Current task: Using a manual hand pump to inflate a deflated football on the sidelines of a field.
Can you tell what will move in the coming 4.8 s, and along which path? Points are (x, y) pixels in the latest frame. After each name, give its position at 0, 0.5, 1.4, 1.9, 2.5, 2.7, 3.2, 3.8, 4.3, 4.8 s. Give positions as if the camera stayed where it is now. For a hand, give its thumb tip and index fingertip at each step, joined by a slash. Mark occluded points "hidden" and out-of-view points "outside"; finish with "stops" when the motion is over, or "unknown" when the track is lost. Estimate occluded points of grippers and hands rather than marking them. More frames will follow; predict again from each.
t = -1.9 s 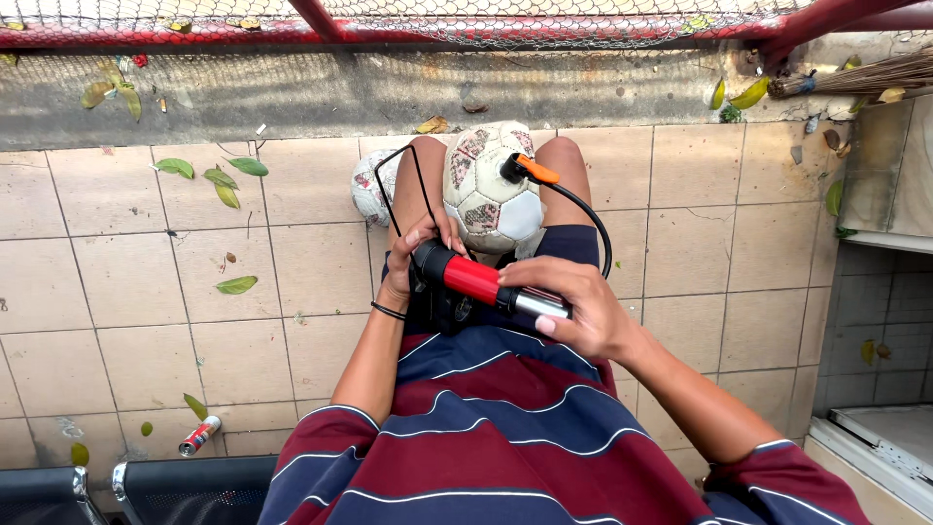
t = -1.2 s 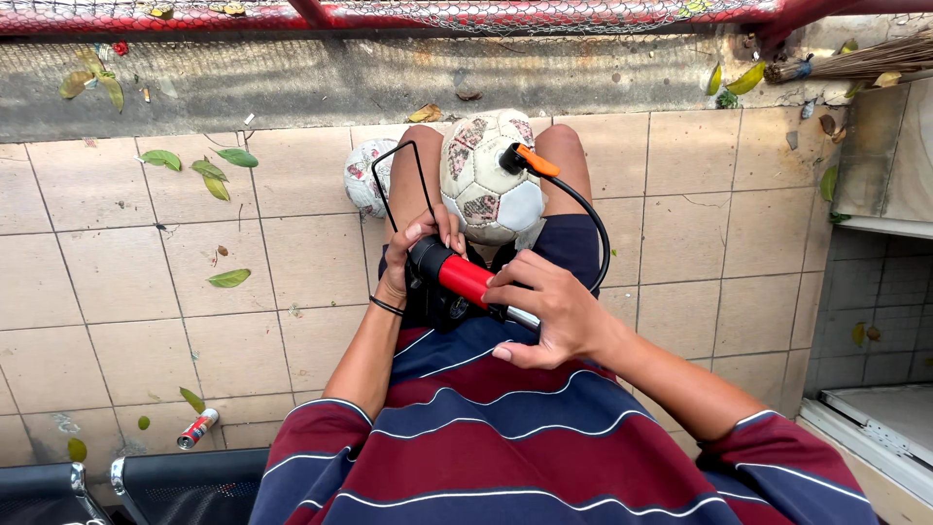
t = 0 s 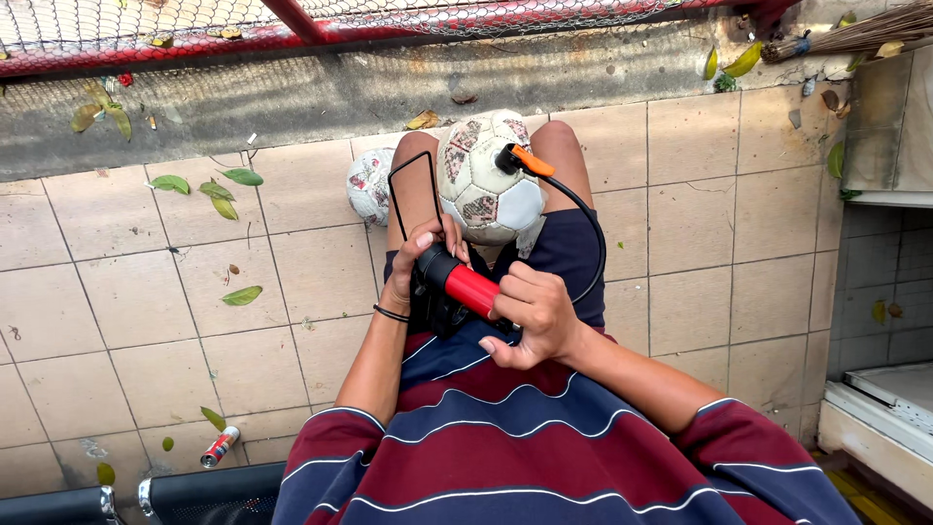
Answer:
red and black hand pump with hose and gauge: (468, 287) (466, 298) (465, 277) (468, 281) (472, 284) (470, 279) (469, 278) (455, 280) (458, 269) (452, 266)
left hand: (425, 235)/(448, 249) (426, 244)/(450, 257) (423, 226)/(447, 244) (427, 230)/(450, 246) (435, 233)/(454, 246) (427, 230)/(448, 243) (423, 228)/(444, 240) (408, 226)/(434, 242) (407, 218)/(434, 234) (405, 214)/(434, 233)
right hand: (482, 346)/(496, 320) (483, 368)/(493, 329) (494, 353)/(490, 306) (506, 352)/(496, 306) (502, 345)/(502, 310) (500, 328)/(501, 306) (501, 321)/(501, 299) (475, 331)/(487, 304) (490, 319)/(490, 288) (486, 309)/(487, 279)

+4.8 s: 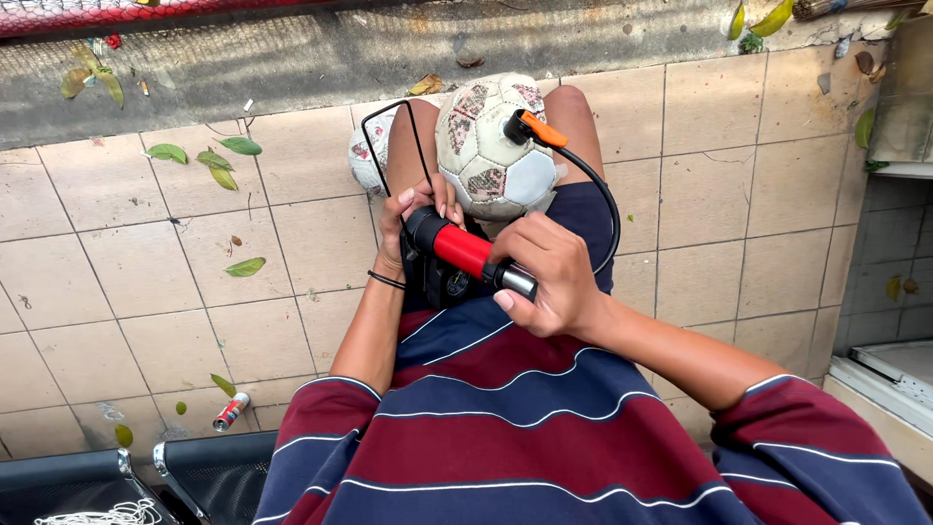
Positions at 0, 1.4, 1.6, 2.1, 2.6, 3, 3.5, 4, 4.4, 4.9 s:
red and black hand pump with hose and gauge: (459, 249) (469, 263) (453, 272) (462, 247) (463, 251) (457, 251) (457, 255) (462, 262) (470, 272) (468, 269)
left hand: (410, 193)/(440, 213) (429, 221)/(451, 222) (402, 232)/(422, 228) (416, 206)/(431, 204) (420, 214)/(438, 213) (421, 214)/(440, 215) (427, 210)/(447, 215) (420, 216)/(439, 225) (430, 221)/(449, 229) (441, 220)/(455, 224)
right hand: (494, 299)/(496, 265) (509, 309)/(488, 268) (542, 313)/(504, 273) (532, 297)/(500, 254) (495, 307)/(486, 267) (464, 291)/(485, 271) (463, 286)/(490, 279) (467, 282)/(462, 249) (482, 319)/(472, 266) (484, 323)/(471, 259)

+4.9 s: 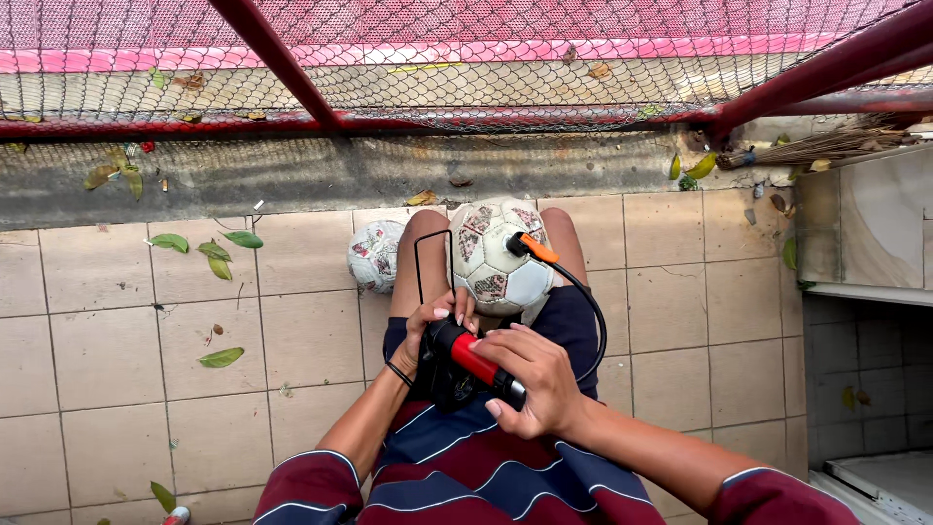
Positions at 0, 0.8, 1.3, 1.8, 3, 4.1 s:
red and black hand pump with hose and gauge: (469, 356) (473, 352) (472, 348) (478, 346) (465, 323) (452, 337)
left hand: (443, 313)/(455, 317) (441, 311)/(456, 318) (440, 304)/(454, 311) (445, 303)/(459, 313) (408, 287)/(372, 265) (520, 337)/(491, 322)
right hand: (490, 401)/(476, 345) (522, 409)/(497, 336) (526, 405)/(497, 324) (532, 402)/(509, 323) (499, 301)/(484, 289) (671, 245)/(666, 234)

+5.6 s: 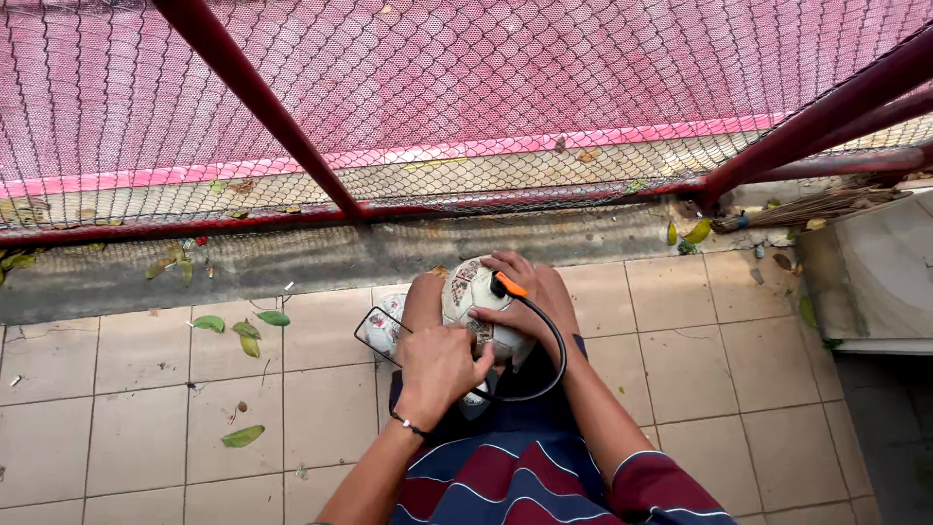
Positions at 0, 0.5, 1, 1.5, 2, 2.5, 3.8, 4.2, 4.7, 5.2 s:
worn white football: (490, 309) (487, 317) (485, 316) (484, 310) (486, 316) (487, 306) (501, 290) (501, 286) (520, 282) (524, 278)
red and black hand pump with hose and gauge: (459, 382) (467, 392) (466, 389) (468, 387) (468, 388) (446, 381) (449, 375) (448, 375) (418, 368) (419, 335)
left hand: (490, 350)/(469, 354) (496, 353)/(470, 362) (486, 350)/(467, 359) (481, 347)/(457, 359) (493, 348)/(477, 338) (461, 351)/(443, 352) (432, 334)/(424, 347) (417, 377)/(405, 359) (404, 321)/(402, 309) (450, 298)/(418, 304)
right hand: (472, 313)/(482, 264) (470, 313)/(481, 262) (469, 311)/(478, 264) (469, 315)/(485, 275) (476, 332)/(494, 259) (487, 319)/(509, 278) (493, 313)/(534, 253) (491, 306)/(530, 249) (518, 299)/(562, 250) (520, 291)/(566, 245)

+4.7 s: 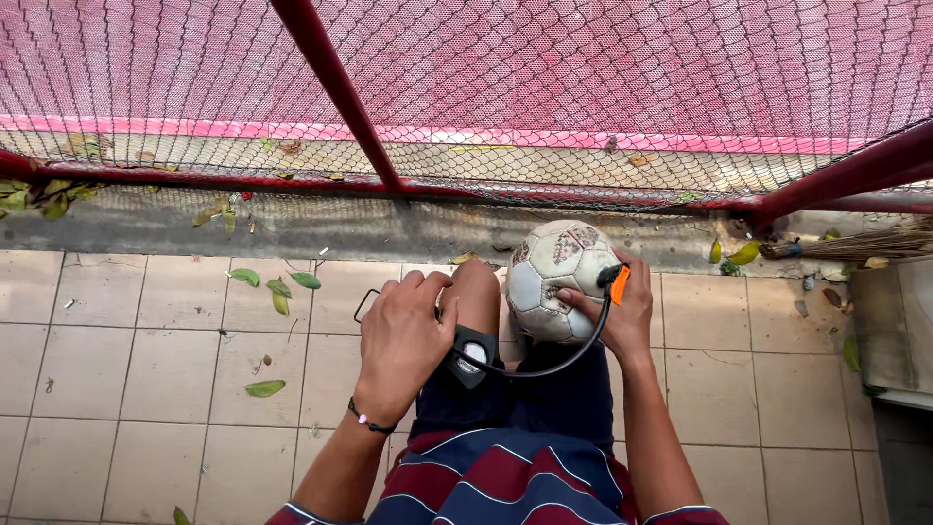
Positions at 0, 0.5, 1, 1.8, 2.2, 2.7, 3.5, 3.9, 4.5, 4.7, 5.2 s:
worn white football: (563, 280) (567, 276) (569, 275) (573, 276) (580, 275) (586, 276) (580, 271) (582, 270) (591, 278) stops
red and black hand pump with hose and gauge: (455, 350) (460, 318) (479, 309) (485, 307) (495, 301) stops
left hand: (447, 302)/(446, 290) (496, 286)/(462, 287) (488, 273)/(465, 287) (505, 276)/(471, 285) (513, 268)/(482, 283) (521, 269)/(487, 278) (523, 268)/(484, 280) (520, 258)/(486, 272) (516, 261)/(491, 269) (514, 267)/(491, 281) (504, 270)/(485, 285)
right hand: (559, 296)/(612, 253) (563, 289)/(616, 249) (567, 292)/(613, 244) (568, 296)/(616, 247) (573, 291)/(623, 244) (582, 296)/(632, 250) (574, 302)/(634, 234) (577, 282)/(625, 252) (585, 298)/(635, 272) (585, 298)/(635, 276) (581, 307)/(639, 281)

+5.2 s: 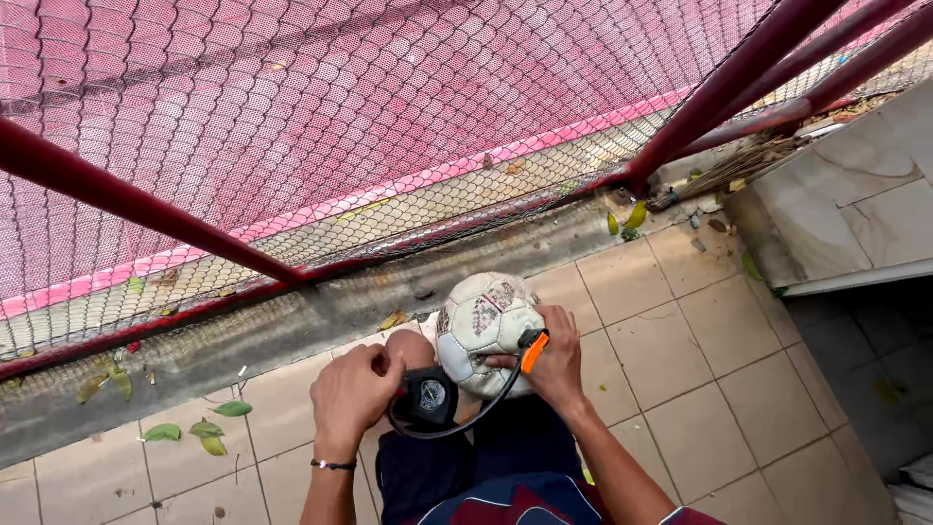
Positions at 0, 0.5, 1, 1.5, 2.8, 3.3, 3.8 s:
worn white football: (490, 332) (500, 332) (501, 335) (496, 343) (496, 324) (461, 332) (476, 338)
red and black hand pump with hose and gauge: (410, 394) (416, 390) (421, 394) (416, 397) (403, 414) (388, 420) (367, 424)
left hand: (399, 361)/(388, 381) (419, 356)/(400, 366) (433, 348)/(412, 355) (427, 345)/(401, 332) (407, 350)/(395, 357) (384, 355)/(377, 365) (358, 357)/(346, 363)
right hand: (490, 361)/(533, 316) (499, 367)/(545, 328) (507, 364)/(548, 319) (509, 383)/(545, 327) (564, 308)/(528, 278) (490, 382)/(484, 266) (499, 358)/(499, 292)

